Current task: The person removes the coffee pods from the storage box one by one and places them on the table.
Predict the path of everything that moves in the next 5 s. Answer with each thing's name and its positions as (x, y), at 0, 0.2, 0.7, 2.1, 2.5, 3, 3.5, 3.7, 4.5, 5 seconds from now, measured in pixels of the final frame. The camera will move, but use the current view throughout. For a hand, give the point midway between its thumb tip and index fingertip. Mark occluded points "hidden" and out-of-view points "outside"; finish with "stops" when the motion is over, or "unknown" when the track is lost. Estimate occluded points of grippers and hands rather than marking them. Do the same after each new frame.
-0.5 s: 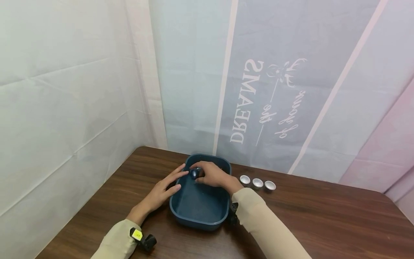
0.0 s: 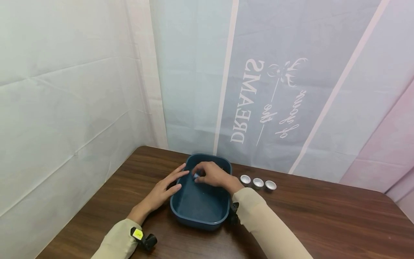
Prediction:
blue coffee pod: (197, 176) (197, 178) (196, 182) (211, 171) (234, 168) (258, 174) (278, 172) (287, 172) (286, 186) (286, 187)
right hand: (195, 179) (196, 181) (195, 185) (213, 174) (236, 172) (263, 177) (281, 175) (289, 175) (289, 189) (288, 191)

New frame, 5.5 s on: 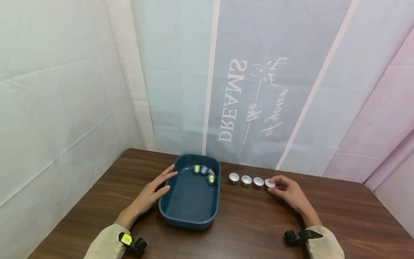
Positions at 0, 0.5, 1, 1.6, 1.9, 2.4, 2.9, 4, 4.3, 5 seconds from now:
right hand: (274, 188) (273, 186) (276, 183) (268, 172) (253, 172) (235, 168) (219, 163) (198, 163) (195, 164) (191, 170)

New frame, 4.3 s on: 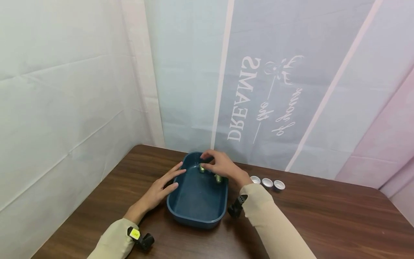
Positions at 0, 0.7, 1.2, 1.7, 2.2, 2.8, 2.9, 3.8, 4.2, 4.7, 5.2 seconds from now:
green coffee pod: (202, 169) (198, 169) (199, 169) (199, 174) (198, 181) (197, 182) (197, 182) (217, 165) (233, 168) (246, 181) (242, 189)
right hand: (204, 163) (199, 169) (199, 170) (199, 178) (199, 183) (199, 185) (199, 184) (221, 168) (237, 172) (250, 184) (244, 194)

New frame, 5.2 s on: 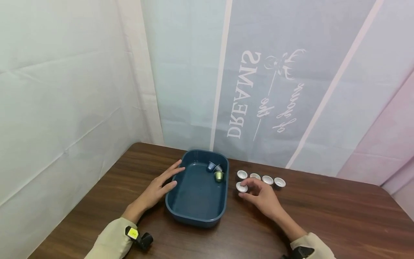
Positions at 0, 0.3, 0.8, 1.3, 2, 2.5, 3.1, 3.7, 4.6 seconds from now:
right hand: (244, 192) (244, 193) (246, 193) (246, 193) (247, 193) (252, 193) (236, 176) (213, 164) (207, 163)

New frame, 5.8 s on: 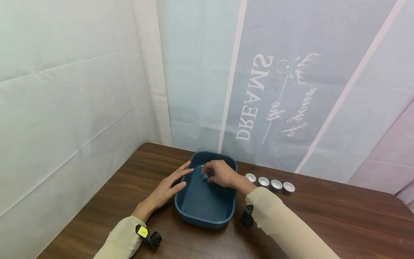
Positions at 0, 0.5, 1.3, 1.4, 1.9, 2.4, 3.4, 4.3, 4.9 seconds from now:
blue coffee pod: (206, 176) (205, 181) (206, 173) (210, 169) (224, 162) (247, 162) (268, 181) (270, 192) (267, 195)
right hand: (207, 178) (205, 183) (208, 175) (211, 171) (225, 164) (248, 163) (268, 183) (272, 197) (270, 200)

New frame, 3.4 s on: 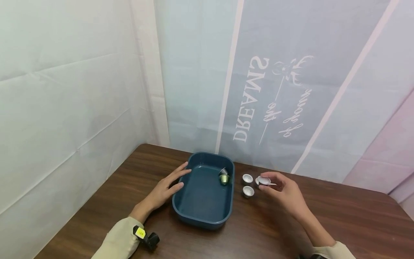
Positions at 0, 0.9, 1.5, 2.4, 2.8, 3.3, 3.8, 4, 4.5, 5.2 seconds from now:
blue coffee pod: (265, 181) (267, 192) (263, 195) stops
right hand: (265, 183) (268, 196) (266, 200) (265, 200) (266, 200) (267, 199) (269, 193) (268, 191) (255, 187) (234, 173)

